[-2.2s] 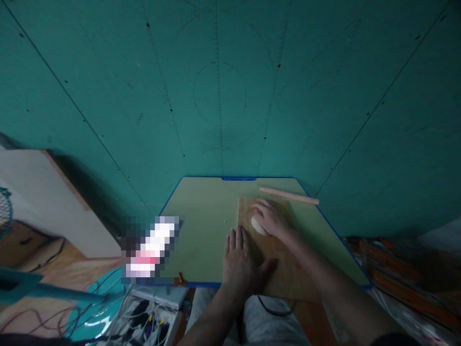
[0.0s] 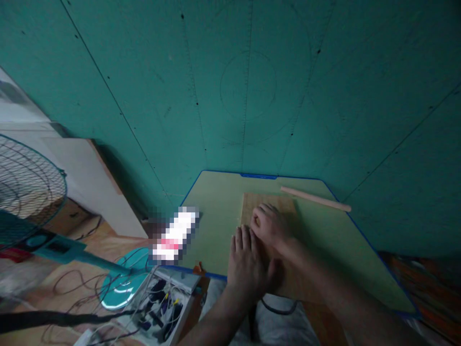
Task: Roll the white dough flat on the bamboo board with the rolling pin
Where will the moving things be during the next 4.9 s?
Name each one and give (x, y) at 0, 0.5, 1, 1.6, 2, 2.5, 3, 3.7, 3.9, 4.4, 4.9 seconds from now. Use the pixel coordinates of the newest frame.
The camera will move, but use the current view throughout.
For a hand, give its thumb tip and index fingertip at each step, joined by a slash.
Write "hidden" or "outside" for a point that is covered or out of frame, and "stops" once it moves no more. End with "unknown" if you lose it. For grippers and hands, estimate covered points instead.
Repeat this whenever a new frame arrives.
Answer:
white dough ball: (258, 222) (278, 240) (265, 216) (255, 238) (264, 222) (265, 238) (266, 220) (249, 225) (260, 219) (264, 223) (269, 227)
right hand: (256, 216)/(254, 220) (284, 248)/(272, 228) (263, 205)/(259, 201) (253, 229)/(257, 228) (262, 200)/(262, 202) (258, 237)/(261, 234) (267, 205)/(263, 205) (241, 207)/(243, 209) (256, 199)/(256, 203) (253, 229)/(255, 238) (268, 205)/(266, 203)

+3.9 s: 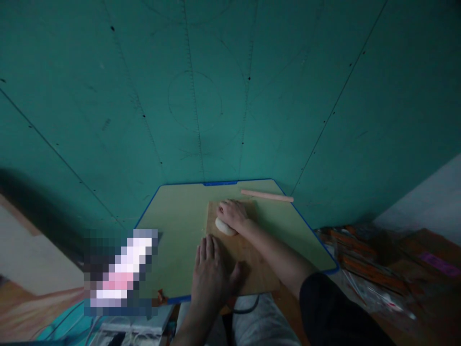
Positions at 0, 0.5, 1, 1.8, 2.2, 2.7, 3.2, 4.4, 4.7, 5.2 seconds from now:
white dough ball: (225, 226) (229, 229) (234, 231) (222, 225) (239, 224) (226, 219) (246, 222) (244, 232) (228, 223) (246, 220)
right hand: (219, 207)/(219, 210) (216, 237)/(220, 246) (230, 210)/(229, 209) (216, 213)/(220, 217) (242, 221)/(234, 215) (223, 214)/(225, 219) (249, 220)/(243, 211) (243, 238)/(239, 230) (223, 219)/(224, 222) (246, 213)/(240, 208)

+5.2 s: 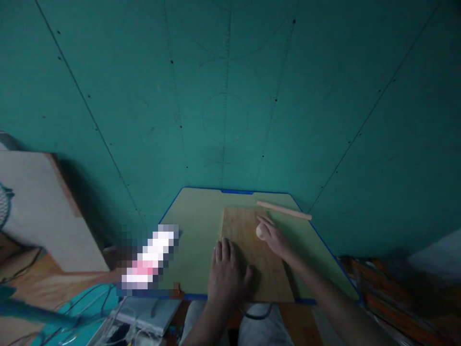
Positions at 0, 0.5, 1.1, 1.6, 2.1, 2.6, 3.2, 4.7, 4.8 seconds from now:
white dough ball: (261, 232) (243, 224) (249, 224) (250, 229) stops
left hand: (246, 265)/(231, 243) (253, 271)/(232, 244) (140, 298)/(135, 284) (145, 285)/(135, 271) (144, 271)/(137, 258) (146, 275)/(144, 263) (145, 277)/(137, 262) (250, 302)/(241, 265) (253, 305)/(238, 261)
right hand: (261, 225)/(255, 219) (241, 220)/(240, 224) (246, 219)/(244, 223) stops

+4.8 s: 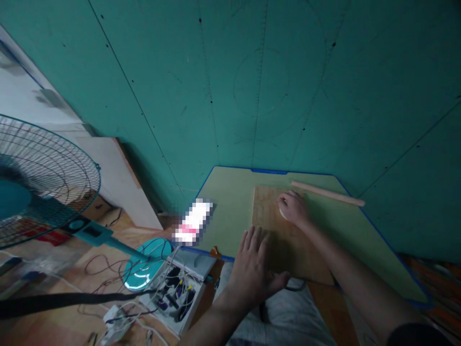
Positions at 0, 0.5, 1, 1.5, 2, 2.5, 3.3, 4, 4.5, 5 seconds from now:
white dough ball: (285, 211) (286, 220) (282, 211) (281, 229) (274, 204) (285, 224) (284, 216) (277, 213) (275, 213) (273, 213)
left hand: (287, 279)/(271, 238) (282, 272)/(262, 231) (278, 273)/(262, 230) (280, 268)/(264, 230) (280, 272)/(262, 231) (279, 266)/(264, 231) (280, 271)/(261, 231) (284, 237)/(269, 215) (288, 198)/(285, 194) (281, 218)/(282, 214)
right hand: (281, 200)/(277, 204) (287, 225)/(280, 212) (273, 193)/(271, 196) (279, 234)/(272, 219) (269, 194)/(270, 199) (283, 227)/(281, 225) (291, 222)/(282, 208) (288, 191)/(279, 190) (297, 212)/(290, 200) (294, 208)/(289, 201)

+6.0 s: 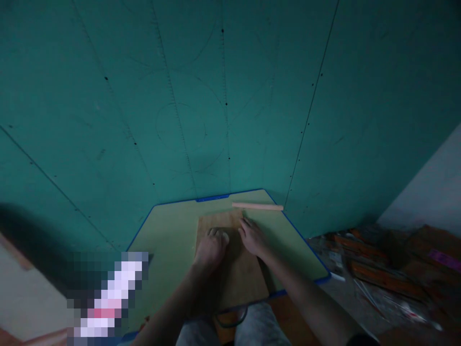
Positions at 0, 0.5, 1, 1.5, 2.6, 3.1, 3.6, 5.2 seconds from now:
left hand: (221, 236)/(226, 234) (239, 219)/(238, 220) (226, 232)/(225, 219) (247, 229)/(245, 228) (248, 228)/(247, 228) (229, 228)/(230, 219) (241, 238)/(238, 242) (235, 217)/(233, 217)

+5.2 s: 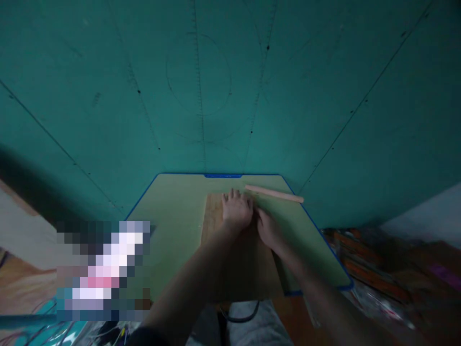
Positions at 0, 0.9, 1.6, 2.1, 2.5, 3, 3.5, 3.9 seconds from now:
white dough ball: hidden hidden (230, 241) (236, 226) (233, 222) (235, 221) (236, 219) (238, 243)
left hand: (248, 200)/(244, 200) (266, 212)/(256, 208) (218, 239)/(226, 223) (270, 210)/(258, 201) (231, 205)/(234, 200) (255, 241)/(248, 243) (238, 199)/(237, 198) (233, 247)/(240, 234)

